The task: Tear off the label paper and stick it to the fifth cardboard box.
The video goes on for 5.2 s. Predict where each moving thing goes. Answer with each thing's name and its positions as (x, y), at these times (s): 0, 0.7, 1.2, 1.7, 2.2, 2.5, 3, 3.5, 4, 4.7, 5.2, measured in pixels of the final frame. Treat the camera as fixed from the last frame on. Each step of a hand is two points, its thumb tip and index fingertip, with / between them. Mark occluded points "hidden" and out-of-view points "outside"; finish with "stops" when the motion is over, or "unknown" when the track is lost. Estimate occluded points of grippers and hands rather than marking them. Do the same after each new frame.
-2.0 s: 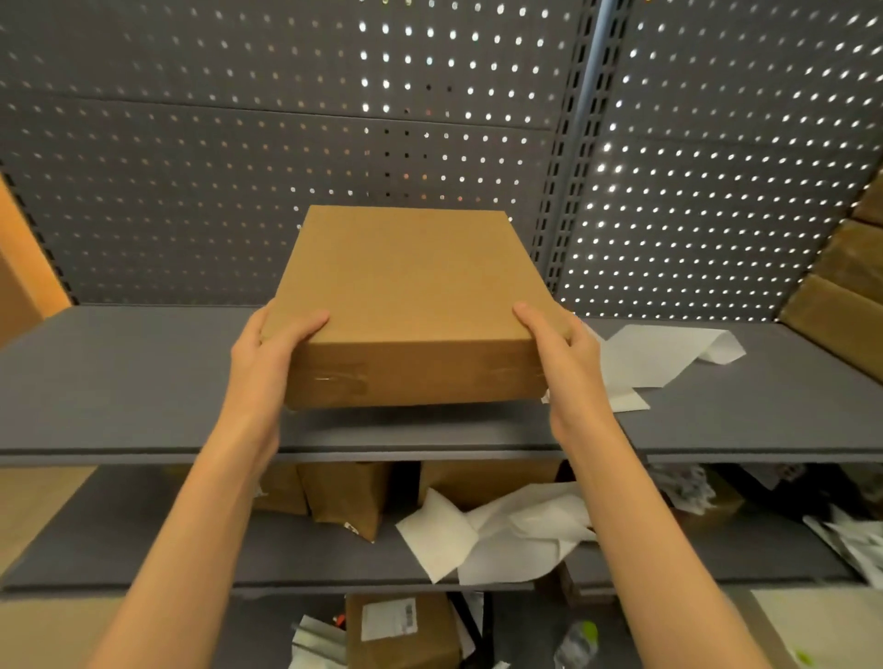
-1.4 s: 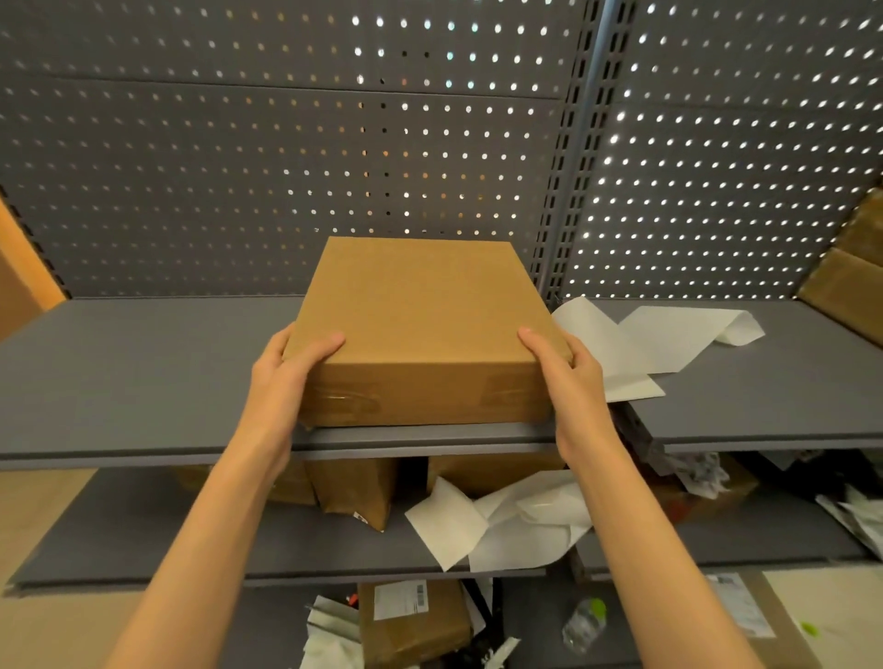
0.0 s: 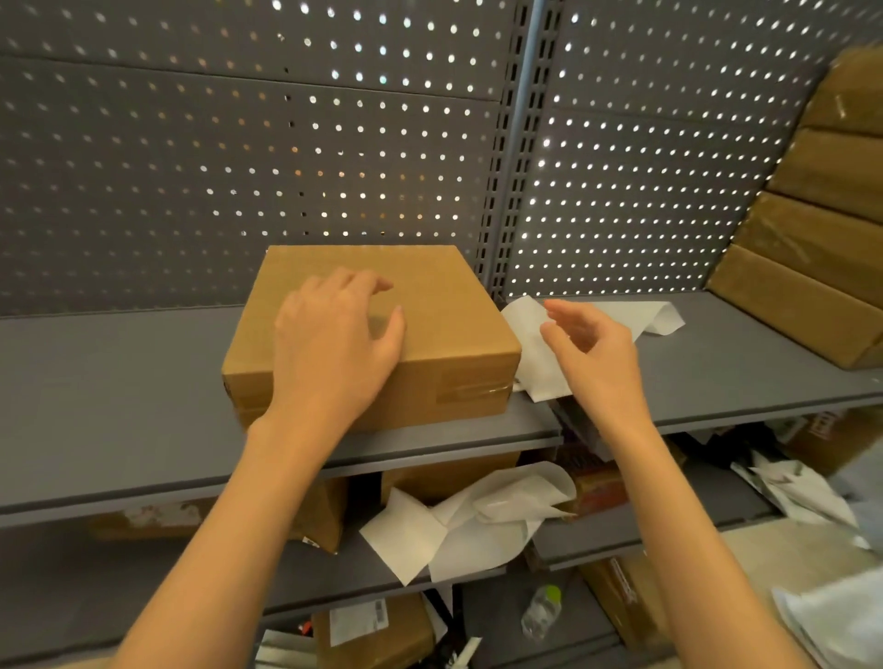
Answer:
white printed shipping label: hidden hidden (625, 295) (618, 307) (604, 302) (605, 296) (607, 295) (602, 295) (601, 296) (596, 302) (593, 298)
long white strip of label paper: (566, 338) (675, 312) (791, 287) (764, 312) (727, 311) (723, 303) (725, 303) (717, 304) (714, 303) (706, 307) (701, 306)
left hand: (398, 299)/(382, 279) (543, 298)/(525, 291) (599, 288)/(580, 227) (598, 274)/(595, 252) (589, 264)/(585, 263) (587, 260)/(580, 254) (588, 260)/(588, 256) (585, 259)/(585, 249) (591, 261)/(589, 255) (576, 261)/(578, 257) (586, 266)/(583, 259)
right hand: (546, 320)/(542, 295) (579, 316)/(568, 298) (657, 241)/(639, 251) (662, 238)/(669, 221) (604, 278)/(600, 260) (605, 268)/(600, 266) (601, 265)/(601, 269) (598, 264)/(596, 268) (600, 259)/(593, 264) (586, 277)/(590, 270) (585, 269)/(585, 274)

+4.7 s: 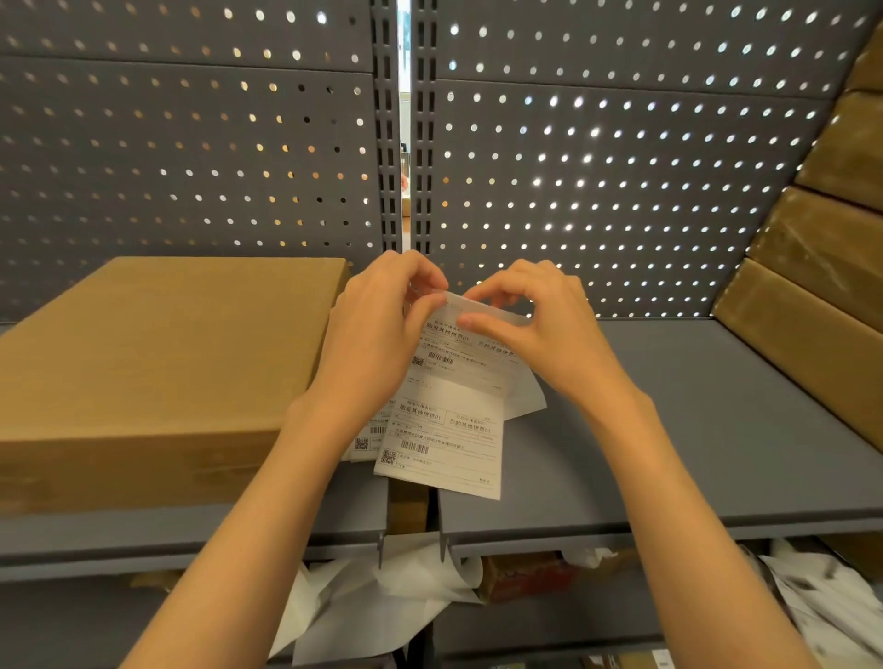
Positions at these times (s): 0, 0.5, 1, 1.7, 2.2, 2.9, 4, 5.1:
white printed shipping label: (465, 348) (468, 341) (471, 342) (469, 341) (469, 336) (459, 337) (455, 320) (439, 289)
long white strip of label paper: (450, 421) (454, 413) (456, 411) (455, 412) (453, 411) (456, 406) (466, 398) (471, 394)
left hand: (442, 290)/(446, 284) (454, 297)/(451, 287) (451, 299)/(451, 286) (452, 296)/(453, 290) (433, 284)/(436, 284) (421, 283)/(424, 286) (417, 259)/(417, 263) (373, 225)/(373, 232)
right hand: (448, 313)/(455, 304) (459, 300)/(465, 306) (462, 296)/(468, 301) (461, 294)/(472, 301) (509, 262)/(478, 263) (500, 301)/(488, 301) (516, 311)/(499, 309) (519, 323)/(509, 328)

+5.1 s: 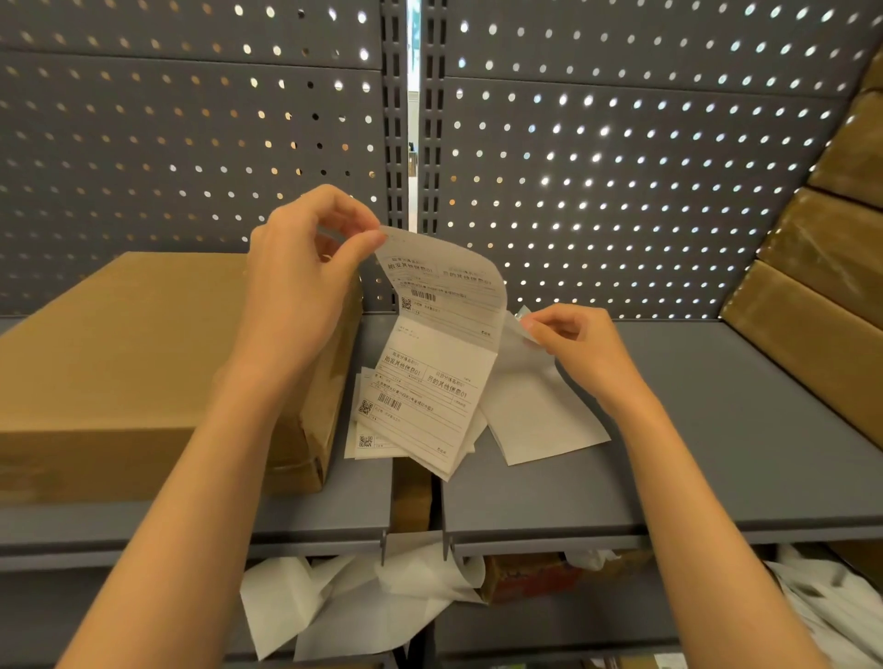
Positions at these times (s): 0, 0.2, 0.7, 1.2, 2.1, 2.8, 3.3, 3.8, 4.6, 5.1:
white printed shipping label: (446, 287) (442, 276) (421, 260) (366, 235) (321, 247) (184, 298) (72, 334) (121, 243) (185, 305) (181, 312)
long white strip of label paper: (476, 393) (476, 390) (476, 380) (469, 369) (498, 368) stops
left hand: (381, 222)/(380, 229) (373, 211)/(372, 218) (346, 196)/(343, 201) (321, 188)/(318, 188) (245, 193)/(244, 188) (105, 260)/(46, 193) (7, 305)/outside (21, 232)/(55, 244) (123, 280)/(122, 291) (120, 289)/(114, 302)
right hand: (525, 322)/(515, 327) (526, 326)/(517, 331) (530, 331)/(521, 335) (540, 328)/(530, 334) (452, 231)/(452, 206) (192, 267)/(196, 271) (97, 303)/(109, 306) (168, 215)/(162, 222) (234, 276)/(228, 272) (229, 291)/(224, 282)

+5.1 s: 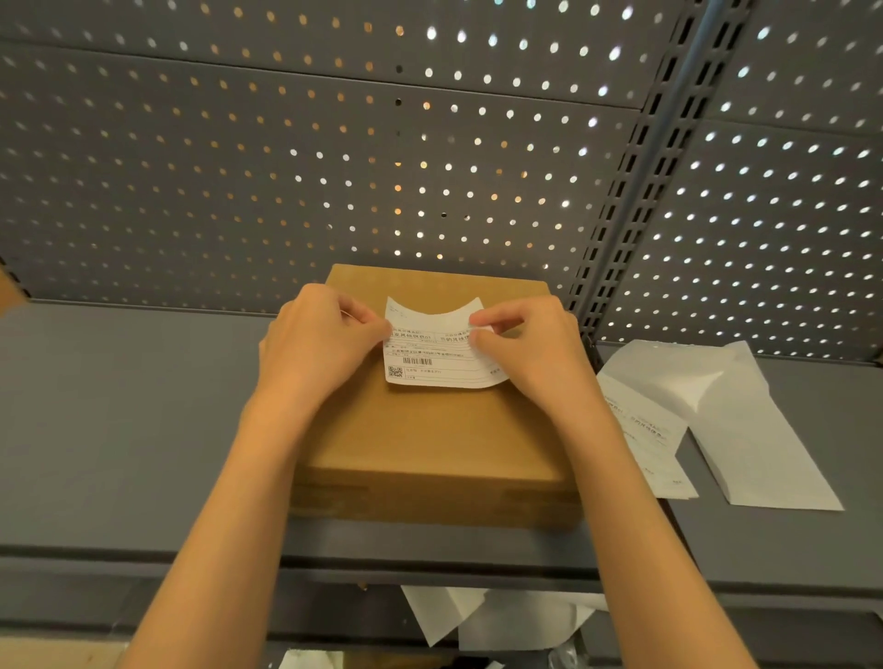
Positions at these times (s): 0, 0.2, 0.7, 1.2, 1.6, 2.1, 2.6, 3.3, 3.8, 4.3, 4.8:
left hand: (389, 320)/(386, 333) (387, 326)/(382, 337) (389, 332)/(373, 324) (420, 322)/(435, 325) (407, 336)/(416, 305) (411, 339)/(417, 300) (388, 365)/(392, 322) (426, 398)/(427, 346) (410, 405)/(408, 351) (389, 413)/(386, 358) (402, 421)/(408, 367)
right hand: (479, 327)/(466, 314) (479, 326)/(466, 321) (490, 321)/(489, 332) (430, 312)/(415, 322) (444, 330)/(438, 309) (448, 333)/(443, 302) (478, 361)/(470, 325) (440, 401)/(438, 349) (508, 400)/(502, 351) (519, 403)/(517, 353) (518, 408)/(501, 360)

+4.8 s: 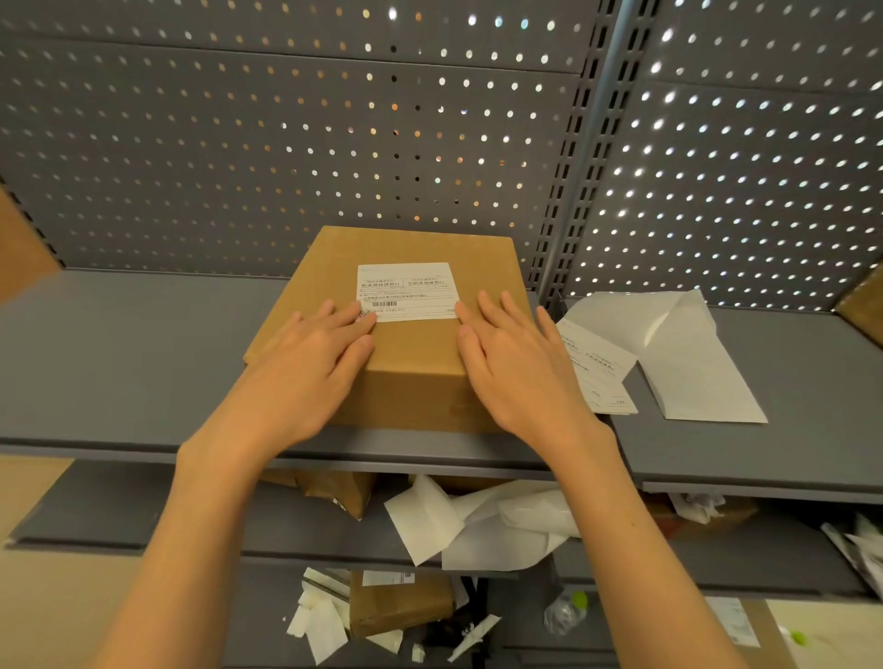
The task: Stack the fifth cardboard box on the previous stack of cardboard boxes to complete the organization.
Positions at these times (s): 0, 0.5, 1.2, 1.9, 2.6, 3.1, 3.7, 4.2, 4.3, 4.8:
flat brown cardboard box: (406, 328) (405, 327) (422, 299) (625, 233) outside outside outside outside outside outside
white printed shipping label: (407, 291) (408, 291) (430, 254) (666, 164) outside outside hidden hidden hidden hidden
left hand: (369, 332)/(377, 296) (319, 320)/(294, 299) (316, 298)/(302, 275) (520, 178)/(461, 178) outside/(821, 100) outside unknown
right hand: (466, 322)/(458, 291) (488, 329)/(538, 294) (540, 305)/(568, 278) (853, 226)/(833, 232) outside unknown

